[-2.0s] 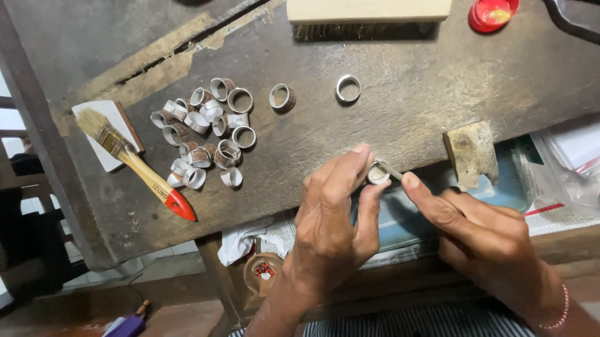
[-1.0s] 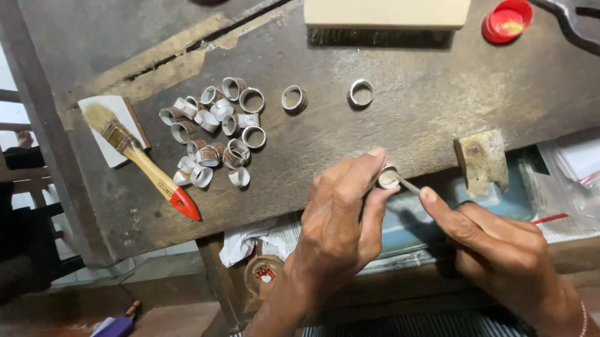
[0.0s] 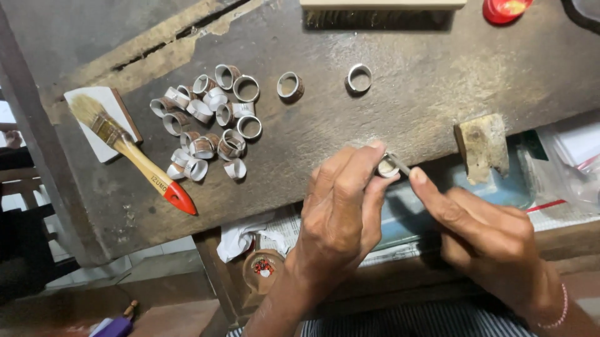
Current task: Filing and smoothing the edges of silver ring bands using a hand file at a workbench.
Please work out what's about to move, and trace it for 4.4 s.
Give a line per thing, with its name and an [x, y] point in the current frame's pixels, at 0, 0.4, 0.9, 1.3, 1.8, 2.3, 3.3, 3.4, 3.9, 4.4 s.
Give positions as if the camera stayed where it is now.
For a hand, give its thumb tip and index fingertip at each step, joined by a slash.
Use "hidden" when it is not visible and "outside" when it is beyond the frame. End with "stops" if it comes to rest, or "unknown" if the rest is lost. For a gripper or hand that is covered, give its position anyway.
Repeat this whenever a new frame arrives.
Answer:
thin metal hand file: [402, 167] [407, 181] [405, 182] [397, 174] [398, 173] [406, 181] [397, 177] [398, 183] [399, 183] [400, 171]
right hand: [454, 203]/[416, 178] [457, 221]/[423, 195] [461, 223]/[418, 198] [443, 213]/[410, 188] [447, 210]/[413, 186] [453, 215]/[421, 192] [441, 217]/[407, 190] [445, 221]/[409, 196] [444, 226]/[412, 196] [447, 214]/[413, 185]

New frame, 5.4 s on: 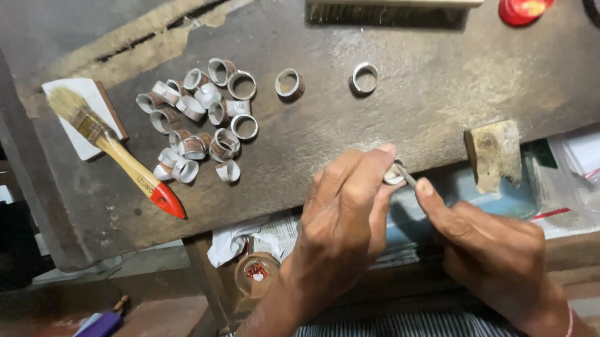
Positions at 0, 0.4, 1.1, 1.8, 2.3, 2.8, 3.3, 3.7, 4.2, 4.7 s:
silver ring band: [394, 173] [394, 172] [392, 172] [416, 197] [440, 212] [438, 211] [436, 211] [435, 211] [446, 209] [434, 205]
thin metal hand file: [409, 178] [406, 175] [401, 171] [450, 179] [466, 198] [460, 193] [464, 194] [450, 211] [477, 217] [444, 222]
left hand: [383, 174]/[383, 152] [388, 176]/[381, 153] [382, 174]/[382, 156] [406, 207]/[395, 186] [447, 233]/[431, 190] [439, 232]/[435, 198] [442, 235]/[434, 197] [428, 227]/[425, 188] [425, 218]/[433, 197] [436, 232]/[438, 191]
right hand: [459, 216]/[420, 187] [454, 224]/[422, 193] [435, 221]/[409, 184] [470, 208]/[463, 181] [459, 217]/[459, 195] [462, 216]/[457, 192] [461, 212]/[458, 191] [454, 213]/[453, 195] [453, 218]/[466, 210] [444, 220]/[448, 216]

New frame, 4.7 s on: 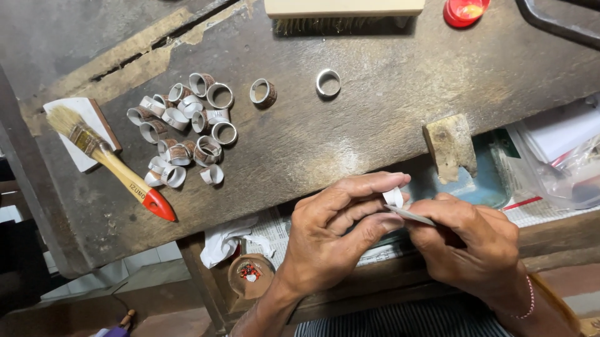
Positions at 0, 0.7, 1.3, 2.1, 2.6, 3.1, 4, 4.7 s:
silver ring band: [394, 198] [385, 199] [386, 199] [387, 204] [402, 208] [408, 210] [402, 209] [399, 208]
thin metal hand file: [412, 215] [427, 186] [422, 185] [416, 187] [416, 202] [423, 197] [415, 185] [414, 184]
left hand: [397, 223]/[396, 185] [391, 215]/[383, 190] [385, 217]/[371, 173] [388, 222]/[384, 188] [396, 219]/[396, 196] [398, 224]/[388, 213] [410, 232]/[392, 211] [406, 228]/[396, 199]
right hand: [412, 214]/[414, 209] [429, 199]/[427, 188] [426, 200]/[423, 188] [422, 204]/[418, 187] [418, 217]/[422, 200] [429, 211]/[425, 196] [425, 202]/[425, 186] [425, 201]/[424, 186]

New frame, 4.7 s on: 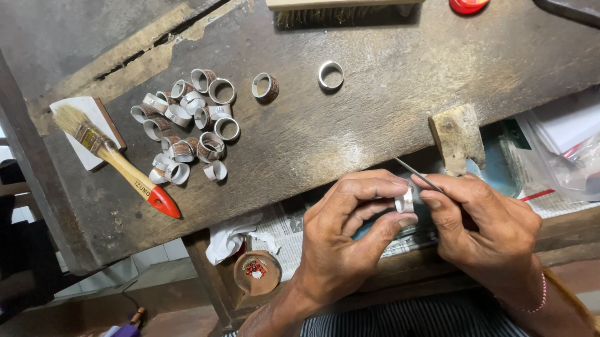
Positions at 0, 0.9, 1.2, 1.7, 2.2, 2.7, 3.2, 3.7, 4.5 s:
silver ring band: [404, 200] [399, 196] [401, 200] [407, 201] [412, 201] [417, 201] [415, 199] [414, 199] [441, 161]
thin metal hand file: [420, 176] [414, 177] [413, 177] [415, 189] [418, 186] [423, 187] [423, 181] [420, 181] [497, 178]
left hand: [411, 221]/[401, 191] [405, 213]/[391, 179] [410, 212]/[401, 185] [402, 216]/[401, 190] [400, 210]/[404, 188] [405, 213]/[399, 193] [410, 219]/[402, 196] [412, 220]/[399, 201] [443, 183]/[432, 167]
right hand: [432, 194]/[430, 178] [428, 193]/[428, 180] [427, 193]/[427, 181] [426, 214]/[423, 188] [430, 205]/[426, 185] [438, 204]/[433, 187] [441, 197]/[434, 180] [440, 197]/[431, 177] [519, 198]/[498, 174]

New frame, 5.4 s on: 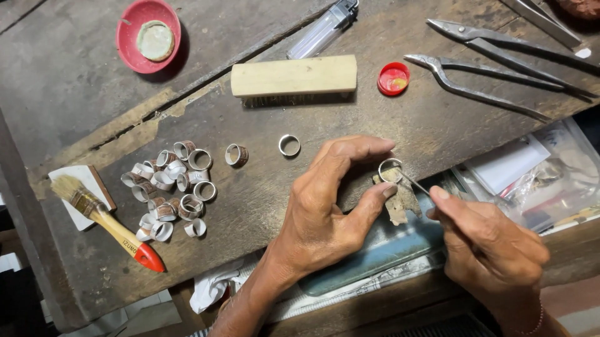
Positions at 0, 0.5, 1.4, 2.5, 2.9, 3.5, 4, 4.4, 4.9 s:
left hand: [387, 183]/[386, 148] [394, 184]/[401, 146] [400, 180]/[396, 131] [399, 179]/[390, 141] [397, 179]/[389, 142] [399, 181]/[386, 140] stops
right hand: [445, 206]/[438, 192] [436, 212]/[436, 189] [450, 213]/[430, 192] [475, 217]/[442, 198] [461, 215]/[438, 189] [469, 214]/[440, 192] [463, 221]/[439, 195] [470, 219]/[440, 196] [465, 221]/[434, 200]

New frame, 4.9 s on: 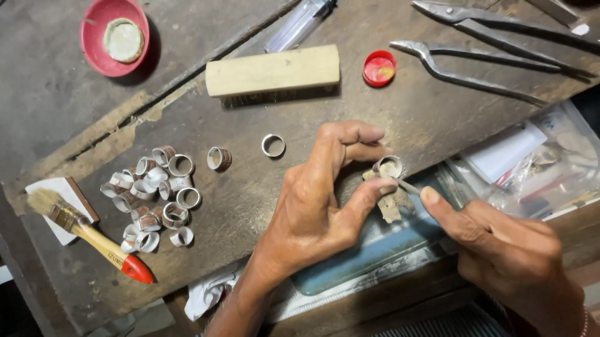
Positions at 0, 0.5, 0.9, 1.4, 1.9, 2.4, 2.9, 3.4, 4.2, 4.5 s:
thin metal hand file: [409, 187] [420, 177] [411, 183] [404, 182] [397, 168] [401, 175] [408, 184] [401, 161] [403, 173] [398, 167]
right hand: [462, 216]/[428, 197] [462, 207]/[442, 189] [465, 221]/[429, 196] [445, 220]/[421, 197] [438, 208]/[415, 182] [430, 219]/[417, 189] [446, 219]/[424, 197] [434, 196]/[425, 174] [447, 213]/[421, 189] [443, 207]/[416, 184]

